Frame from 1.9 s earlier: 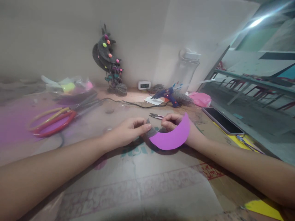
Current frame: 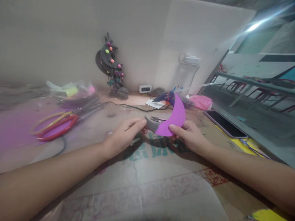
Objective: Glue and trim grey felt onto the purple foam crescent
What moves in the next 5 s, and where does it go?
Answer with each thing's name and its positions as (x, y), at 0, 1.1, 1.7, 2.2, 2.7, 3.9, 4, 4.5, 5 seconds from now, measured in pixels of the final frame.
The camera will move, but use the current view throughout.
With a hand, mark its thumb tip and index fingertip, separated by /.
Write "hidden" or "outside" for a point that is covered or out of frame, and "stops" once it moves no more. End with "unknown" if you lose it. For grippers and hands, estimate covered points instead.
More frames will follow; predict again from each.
purple foam crescent with grey felt: (171, 125) (177, 138) (171, 143) (169, 144) (167, 144) (164, 146) stops
small thread snips: (158, 120) (158, 120) (163, 118) (179, 102) (165, 135) (162, 139) stops
left hand: (147, 121)/(145, 133) (153, 129)/(149, 138) (154, 131)/(147, 143) (154, 130)/(145, 141) (152, 129)/(147, 141) (154, 133)/(147, 144) stops
right hand: (168, 126)/(172, 138) (186, 100)/(183, 106) (167, 119)/(163, 117) (185, 101)/(177, 99) (170, 137)/(165, 131) (168, 138)/(164, 135) (168, 139)/(164, 135) (167, 140)/(163, 134) (166, 141)/(162, 135)

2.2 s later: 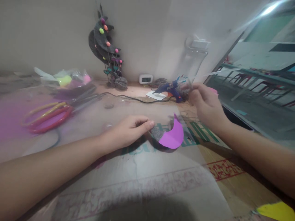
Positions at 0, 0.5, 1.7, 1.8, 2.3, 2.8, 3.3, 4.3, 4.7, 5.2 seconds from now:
purple foam crescent with grey felt: (171, 138) (170, 138) (166, 140) (166, 140) (168, 142) (167, 142) (170, 142) (170, 141) (169, 141) (168, 143)
small thread snips: (188, 90) (168, 128) (165, 132) (165, 132) (165, 132) (165, 133) (168, 129) (170, 128) (169, 130) (165, 133)
right hand: (192, 90)/(182, 89) (173, 131)/(167, 124) (171, 132)/(166, 128) (171, 132)/(166, 128) (170, 133)/(165, 127) (168, 134)/(164, 128) (172, 132)/(167, 125) (174, 129)/(168, 123) (173, 133)/(167, 126) (166, 135)/(164, 128)

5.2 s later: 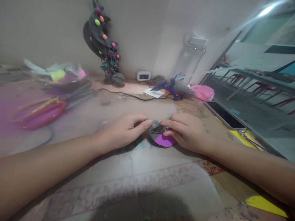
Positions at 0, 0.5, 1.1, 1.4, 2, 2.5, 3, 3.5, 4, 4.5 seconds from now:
purple foam crescent with grey felt: (164, 140) (164, 138) (162, 135) (162, 137) (159, 121) (158, 122) (158, 122) (157, 122) (161, 121) (164, 124)
small thread snips: (161, 130) (164, 126) (164, 128) (163, 129) (169, 137) (170, 138) (170, 137) (168, 137) (168, 139) (163, 133)
left hand: (153, 122)/(145, 134) (153, 121)/(144, 133) (152, 120)/(143, 131) (151, 121)/(142, 132) (150, 114)/(144, 127) (150, 114)/(145, 131) (153, 121)/(153, 123) (153, 120)/(151, 125) (151, 118)/(148, 126) (151, 119)/(145, 128)
right hand: (163, 132)/(161, 125) (166, 130)/(162, 122) (167, 131)/(164, 124) (167, 131)/(163, 126) (169, 129)/(166, 130) (167, 129)/(167, 130) (166, 130)/(166, 130) (165, 132)/(164, 131) (168, 131)/(165, 132) (165, 135)/(164, 126)

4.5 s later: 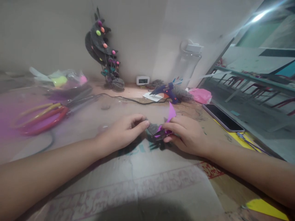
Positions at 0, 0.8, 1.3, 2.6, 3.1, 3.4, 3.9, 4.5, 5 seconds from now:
purple foam crescent with grey felt: (163, 128) (161, 136) (157, 123) (154, 122) (155, 122) (155, 122) (154, 121) (160, 120) (161, 120)
small thread snips: (162, 136) (165, 132) (169, 139) (162, 128) stops
left hand: (150, 123)/(144, 132) (151, 125)/(143, 134) (153, 125)/(148, 129) (151, 130)/(154, 129) (150, 131)/(154, 130) (150, 130)/(154, 129) (151, 130)/(154, 129) (156, 137)/(154, 129) (152, 131)/(154, 131)
right hand: (164, 138)/(163, 129) (164, 139)/(164, 129) (170, 131)/(165, 131) (166, 132)/(160, 123) (165, 132)/(160, 126) (165, 133)/(160, 126) (164, 133)/(160, 127) (163, 134)/(158, 126) (164, 133)/(159, 125)

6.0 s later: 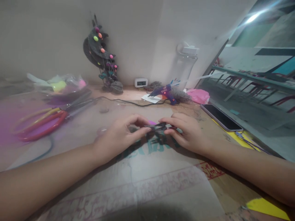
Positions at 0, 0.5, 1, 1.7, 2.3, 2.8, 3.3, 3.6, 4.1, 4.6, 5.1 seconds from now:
purple foam crescent with grey felt: (153, 124) (151, 126) (151, 127) (152, 127) (152, 127) (152, 127) (152, 127) (152, 127) (152, 127) (156, 124) (166, 126)
small thread snips: (162, 126) (161, 127) (161, 128) (161, 128) (161, 128) (161, 128) (161, 129) (162, 128) (161, 129) (177, 118) (180, 112)
left hand: (150, 129)/(149, 128) (150, 130)/(148, 131) (151, 130)/(148, 132) (151, 131)/(148, 132) (151, 132)/(149, 133) (151, 131)/(148, 133) (152, 132)/(149, 134) (151, 131)/(149, 133) (151, 131)/(149, 133) (147, 127)/(147, 127) (139, 130)/(144, 131)
right hand: (165, 132)/(160, 123) (164, 129)/(159, 123) (164, 129)/(159, 124) (163, 131)/(159, 124) (164, 129)/(159, 124) (163, 131)/(158, 124) (164, 130)/(159, 125) (164, 131)/(159, 124) (164, 130)/(159, 125) (166, 122)/(167, 112) (168, 113)/(166, 114)

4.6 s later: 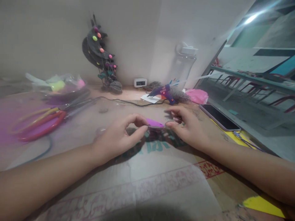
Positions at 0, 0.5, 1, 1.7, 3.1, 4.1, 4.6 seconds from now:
purple foam crescent with grey felt: (155, 124) (164, 126) (166, 125) (166, 131) (168, 123) (159, 109) (157, 109)
small thread snips: (176, 118) (179, 112) (183, 134) (175, 115) (172, 108) (170, 117) (170, 117)
left hand: (146, 127)/(145, 127) (138, 130)/(142, 131) (145, 117)/(145, 121) (144, 121)/(142, 127) (145, 123)/(146, 122) (141, 115)/(139, 118) (139, 114)/(139, 117)
right hand: (165, 122)/(166, 112) (167, 113)/(165, 114) (167, 128)/(169, 127) (163, 125)/(162, 128) (173, 107)/(170, 101) (165, 150)/(162, 149) (176, 102)/(175, 95)

